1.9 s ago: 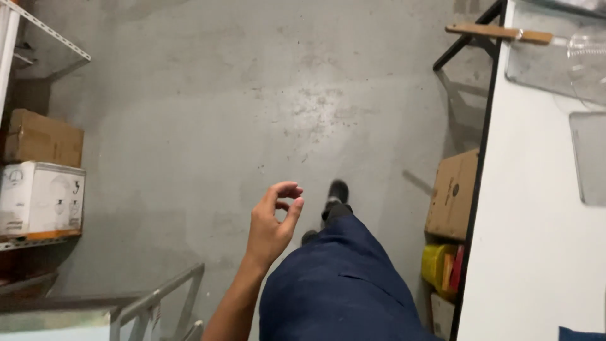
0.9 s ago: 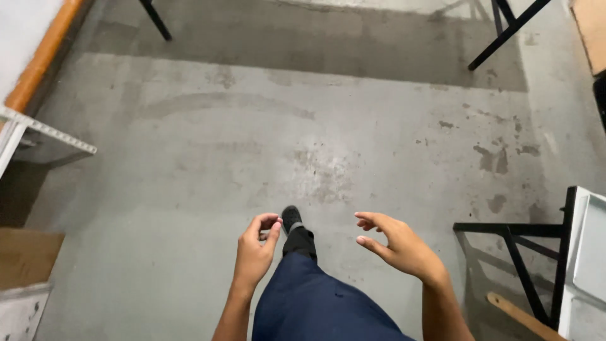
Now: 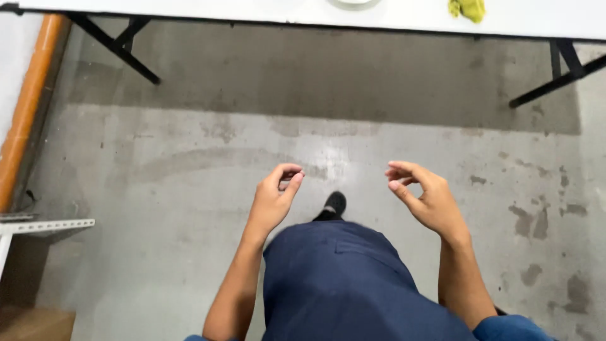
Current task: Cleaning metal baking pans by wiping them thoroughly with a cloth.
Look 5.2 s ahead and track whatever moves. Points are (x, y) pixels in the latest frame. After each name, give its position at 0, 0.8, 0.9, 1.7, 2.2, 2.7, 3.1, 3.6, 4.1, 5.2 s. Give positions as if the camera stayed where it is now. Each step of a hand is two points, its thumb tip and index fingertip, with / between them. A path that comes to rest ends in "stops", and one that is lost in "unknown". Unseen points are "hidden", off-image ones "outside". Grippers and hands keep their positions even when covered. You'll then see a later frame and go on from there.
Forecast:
large round metal baking pan: (354, 2) (354, 2) (354, 2) (352, 1) outside outside outside outside outside outside
yellow-green cloth: (467, 9) (467, 9) (467, 9) (467, 9) (467, 9) (460, 5) (464, 35) outside outside outside
left hand: (300, 175)/(300, 170) outside outside outside outside outside outside outside outside outside
right hand: (392, 184)/(392, 164) outside outside outside outside outside outside outside outside outside

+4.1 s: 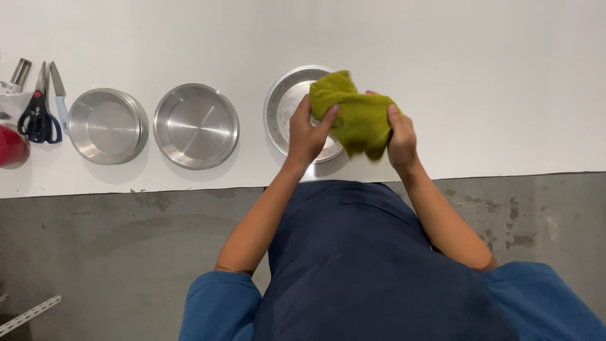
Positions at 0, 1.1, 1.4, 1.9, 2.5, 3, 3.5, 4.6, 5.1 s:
large round metal baking pan: (301, 112) (301, 112) (301, 112) (301, 112) (301, 112) (301, 112) (301, 112) (281, 97) (279, 96)
yellow-green cloth: (354, 116) (362, 133) (346, 124) (327, 113) (381, 130) (352, 131) (411, 93) (313, 91) (334, 140)
left hand: (338, 109)/(334, 97) (318, 100)/(332, 106) (321, 106)/(329, 95) (314, 101)/(315, 90) (321, 110)/(310, 100) (317, 106)/(304, 86) (273, 123)/(261, 124) (269, 100)/(273, 96) (270, 98)/(277, 95)
right hand: (393, 104)/(367, 97) (409, 113)/(376, 108) (421, 107)/(360, 112) (357, 120)/(356, 122) (418, 95)/(405, 98) (409, 108)/(358, 104) (405, 90)/(404, 79) (286, 104)/(284, 83) (315, 143)/(317, 132)

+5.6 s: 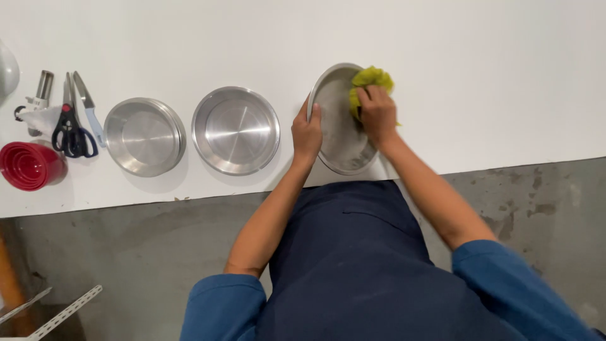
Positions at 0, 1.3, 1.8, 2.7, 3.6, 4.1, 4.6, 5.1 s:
large round metal baking pan: (347, 118) (337, 106) (362, 100) (350, 100) (319, 110) (336, 122) (371, 140) (424, 127)
yellow-green cloth: (370, 90) (448, 96) (315, 165) (516, 195) (585, 253) (442, 117) (348, 115) (426, 140)
left hand: (317, 105)/(314, 93) (293, 124)/(281, 101) (300, 123)/(286, 93) (293, 124)/(281, 99) (277, 129)/(265, 105) (292, 118)/(282, 93) (324, 127)/(336, 116) (377, 114)/(371, 93)
right hand: (366, 100)/(360, 91) (458, 104)/(453, 96) (321, 145)/(316, 138) (533, 196)/(537, 188) (586, 229)/(597, 226) (468, 133)/(482, 111) (331, 155)/(333, 132) (427, 159)/(422, 138)

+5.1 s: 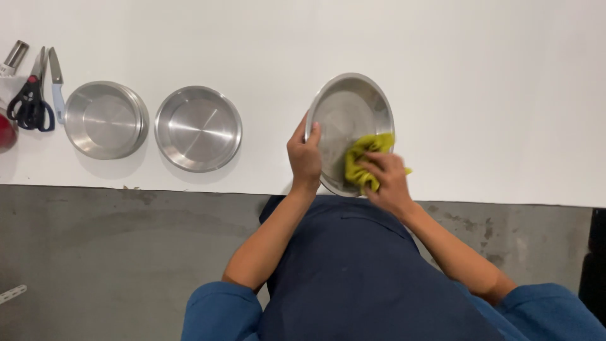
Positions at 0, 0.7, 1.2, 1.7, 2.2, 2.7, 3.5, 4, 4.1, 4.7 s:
large round metal baking pan: (349, 134) (328, 124) (321, 122) (298, 115) (290, 135) (287, 124) (287, 126) (286, 122) (287, 128) (281, 120)
yellow-green cloth: (368, 159) (366, 126) (328, 83) (338, 103) (284, 101) (286, 151) (331, 131) (269, 115) (270, 105) (296, 162)
left hand: (318, 122)/(318, 105) (286, 122)/(288, 107) (282, 115)/(285, 99) (251, 116)/(262, 104) (244, 129)/(258, 119) (240, 117)/(253, 110) (253, 116)/(256, 101) (248, 113)/(257, 104) (249, 118)/(254, 106) (248, 111)/(251, 98)
right hand: (369, 177)/(364, 156) (356, 144)/(356, 128) (307, 108)/(311, 82) (317, 132)/(323, 101) (281, 126)/(275, 107) (280, 172)/(272, 161) (328, 137)/(325, 132) (263, 131)/(255, 120) (270, 113)/(265, 99) (296, 171)/(288, 158)

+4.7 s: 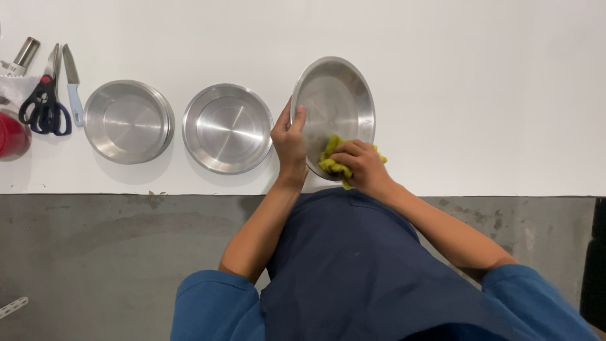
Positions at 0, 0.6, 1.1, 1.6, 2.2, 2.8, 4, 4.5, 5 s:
large round metal baking pan: (332, 117) (335, 123) (348, 111) (337, 93) (336, 56) (338, 52) (357, 65) (260, 66) (276, 96)
yellow-green cloth: (341, 161) (362, 111) (369, 113) (360, 131) (338, 127) (331, 130) (394, 98) (368, 114) (366, 196)
left hand: (300, 108)/(299, 95) (299, 112)/(302, 100) (304, 112)/(305, 95) (286, 101)/(296, 88) (290, 73)/(285, 52) (289, 75)/(287, 56) (303, 70)/(302, 47) (206, 78)/(207, 59) (229, 117)/(228, 102)
right hand: (341, 170)/(333, 157) (363, 104)/(362, 96) (355, 109)/(356, 94) (344, 153)/(342, 141) (329, 144)/(331, 122) (315, 140)/(320, 121) (376, 112)/(378, 100) (368, 117)/(367, 100) (382, 206)/(375, 207)

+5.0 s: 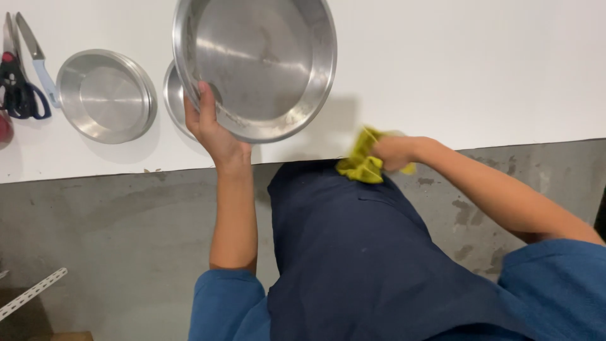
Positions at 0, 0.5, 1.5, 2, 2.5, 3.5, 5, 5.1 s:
large round metal baking pan: (254, 55) (259, 88) (255, 147) (236, 169) (245, 185) (230, 201) (329, 114) (325, 97)
yellow-green cloth: (368, 156) (414, 91) (351, 131) (344, 125) (492, 125) (344, 231) (381, 120) (373, 118)
left hand: (202, 85)/(200, 67) (212, 123)/(202, 103) (210, 188)/(201, 166) (196, 209)/(187, 191) (206, 225)/(197, 202) (193, 246)/(184, 223) (257, 134)/(265, 112) (257, 112)/(266, 91)
right hand: (386, 166)/(379, 167) (425, 114)/(416, 84) (365, 121)/(368, 100) (335, 154)/(331, 132) (483, 137)/(488, 125) (347, 222)/(342, 223) (396, 151)/(392, 124) (367, 148)/(352, 133)

